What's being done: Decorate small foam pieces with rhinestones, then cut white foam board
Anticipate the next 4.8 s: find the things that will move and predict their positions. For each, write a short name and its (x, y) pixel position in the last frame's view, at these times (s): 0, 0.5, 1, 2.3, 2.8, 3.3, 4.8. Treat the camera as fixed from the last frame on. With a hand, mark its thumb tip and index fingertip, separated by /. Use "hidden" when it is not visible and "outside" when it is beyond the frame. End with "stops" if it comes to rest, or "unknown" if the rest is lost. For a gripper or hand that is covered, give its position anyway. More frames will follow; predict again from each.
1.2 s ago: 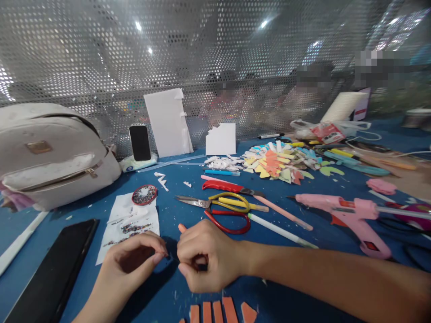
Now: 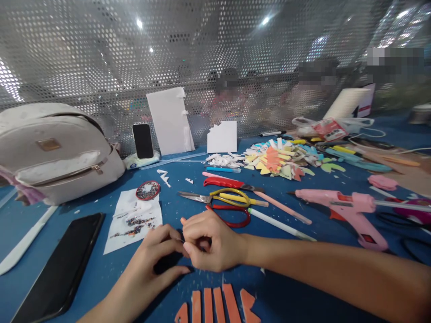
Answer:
left hand: (188, 261)/(191, 258) (177, 250)/(179, 257) (165, 239)/(167, 241) (165, 242)/(165, 240) (165, 242)/(166, 242) (167, 243)/(173, 247) (161, 241)/(172, 240)
right hand: (188, 247)/(208, 248) (187, 246)/(207, 249) (191, 252)/(209, 251) (191, 254)/(208, 252) (190, 255)/(208, 252) (191, 256)/(208, 254) (171, 248)/(180, 248)

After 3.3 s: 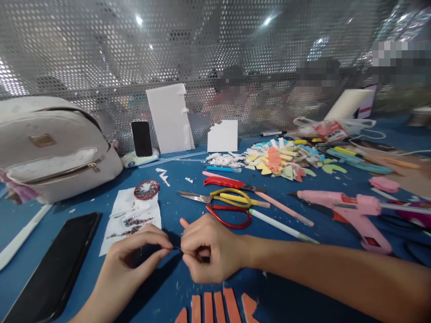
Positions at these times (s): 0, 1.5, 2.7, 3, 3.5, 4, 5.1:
pink pen with orange tip: (185, 223) hidden (217, 269) (205, 253) (207, 253) (209, 254) hidden
left hand: (166, 245)/(172, 250) (159, 244)/(172, 243) (158, 249)/(169, 246) (186, 291)/(180, 285) (178, 268)/(173, 276) (173, 262)/(174, 272) (168, 239)/(161, 236)
right hand: (192, 260)/(209, 257) (170, 250)/(179, 251) (167, 248)/(171, 245) (172, 223)/(177, 224) (172, 225)/(177, 226) (173, 225)/(176, 227) (183, 248)/(192, 252)

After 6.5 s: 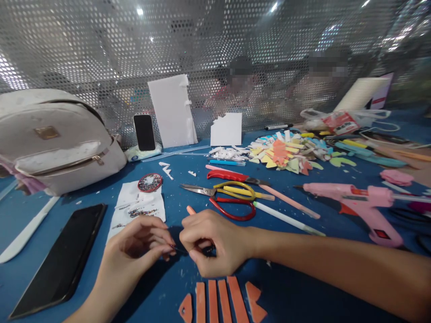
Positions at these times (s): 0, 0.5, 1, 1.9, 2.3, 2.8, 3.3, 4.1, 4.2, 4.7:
pink pen with orange tip: (191, 211) (191, 211) (191, 210) (192, 212) (192, 212) (192, 212) (193, 212) (216, 245) (216, 245) (215, 241)
left hand: (170, 238)/(165, 228) (172, 247)/(167, 235) (167, 246)/(159, 228) (169, 255)/(162, 236) (169, 261)/(163, 241) (166, 266)/(165, 245) (172, 267)/(175, 249) (163, 252)/(175, 240) (166, 254)/(179, 242) (198, 238)/(201, 237)
right hand: (197, 255)/(208, 251) (191, 255)/(201, 255) (196, 257)/(206, 256) (199, 262)/(206, 259) (200, 262)/(206, 259) (200, 261)/(208, 258) (196, 267)/(203, 266) (173, 227)/(177, 226) (174, 226)/(179, 225) (182, 204)/(185, 207)

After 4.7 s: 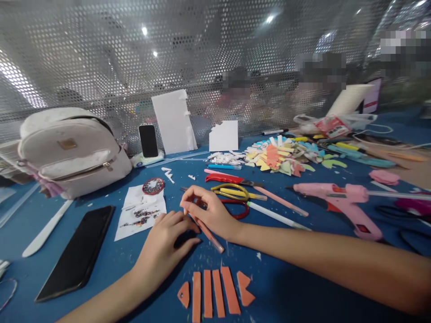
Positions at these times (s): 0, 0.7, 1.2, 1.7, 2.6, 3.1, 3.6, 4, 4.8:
pink pen with orange tip: (209, 234) (211, 235) (210, 236) (213, 241) (214, 243) (214, 243) (214, 244) (216, 245) (218, 251)
left hand: (196, 235)/(199, 233) (188, 220)/(190, 223) (169, 229)/(167, 218) (165, 234)/(164, 227) (164, 233)/(163, 224) (165, 233)/(162, 223) (165, 234)/(162, 223) (164, 232)/(161, 222) (169, 232)/(170, 230)
right hand: (181, 202)/(184, 205) (190, 197)/(192, 201) (193, 204)/(194, 209) (189, 206)/(190, 212) (188, 210)/(190, 215) (191, 211)/(190, 216) (190, 210)/(190, 216) (190, 212)/(189, 217) (179, 225)/(182, 225)

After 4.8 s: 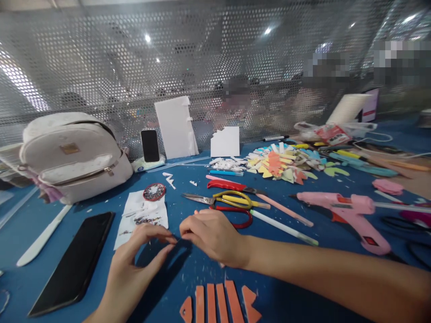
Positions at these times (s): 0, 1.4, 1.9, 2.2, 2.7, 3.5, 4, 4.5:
pink pen with orange tip: (222, 264) (218, 263) (215, 260) stops
left hand: (170, 242)/(171, 240) (180, 246)/(177, 249) (171, 238)/(169, 239) (169, 240)/(167, 238) (165, 239)/(165, 238) stops
right hand: (181, 235)/(183, 235) (185, 232)/(185, 231) (191, 225)/(193, 226) (193, 225)/(194, 226) (195, 221)/(196, 225) stops

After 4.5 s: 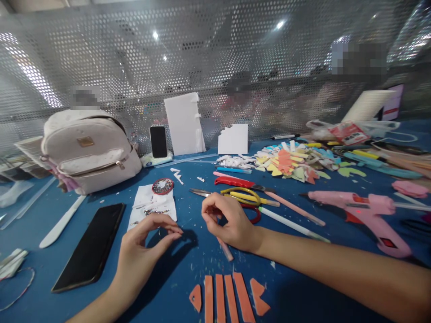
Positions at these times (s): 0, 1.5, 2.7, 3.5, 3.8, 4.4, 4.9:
pink pen with orange tip: (225, 249) (228, 253) (228, 256) (206, 210) (205, 210) (229, 258) (226, 253)
left hand: (176, 229)/(176, 228) (175, 229)/(178, 232) (174, 225)/(177, 228) (186, 238)/(184, 234) (189, 240)/(184, 227) (192, 245)/(196, 249) (166, 220)/(170, 224)
right hand: (204, 213)/(206, 217) (204, 220)/(204, 223) (202, 225)/(202, 228) (192, 246)/(190, 240) (191, 250)/(192, 248) (195, 232)/(195, 235) (192, 224)/(192, 226)

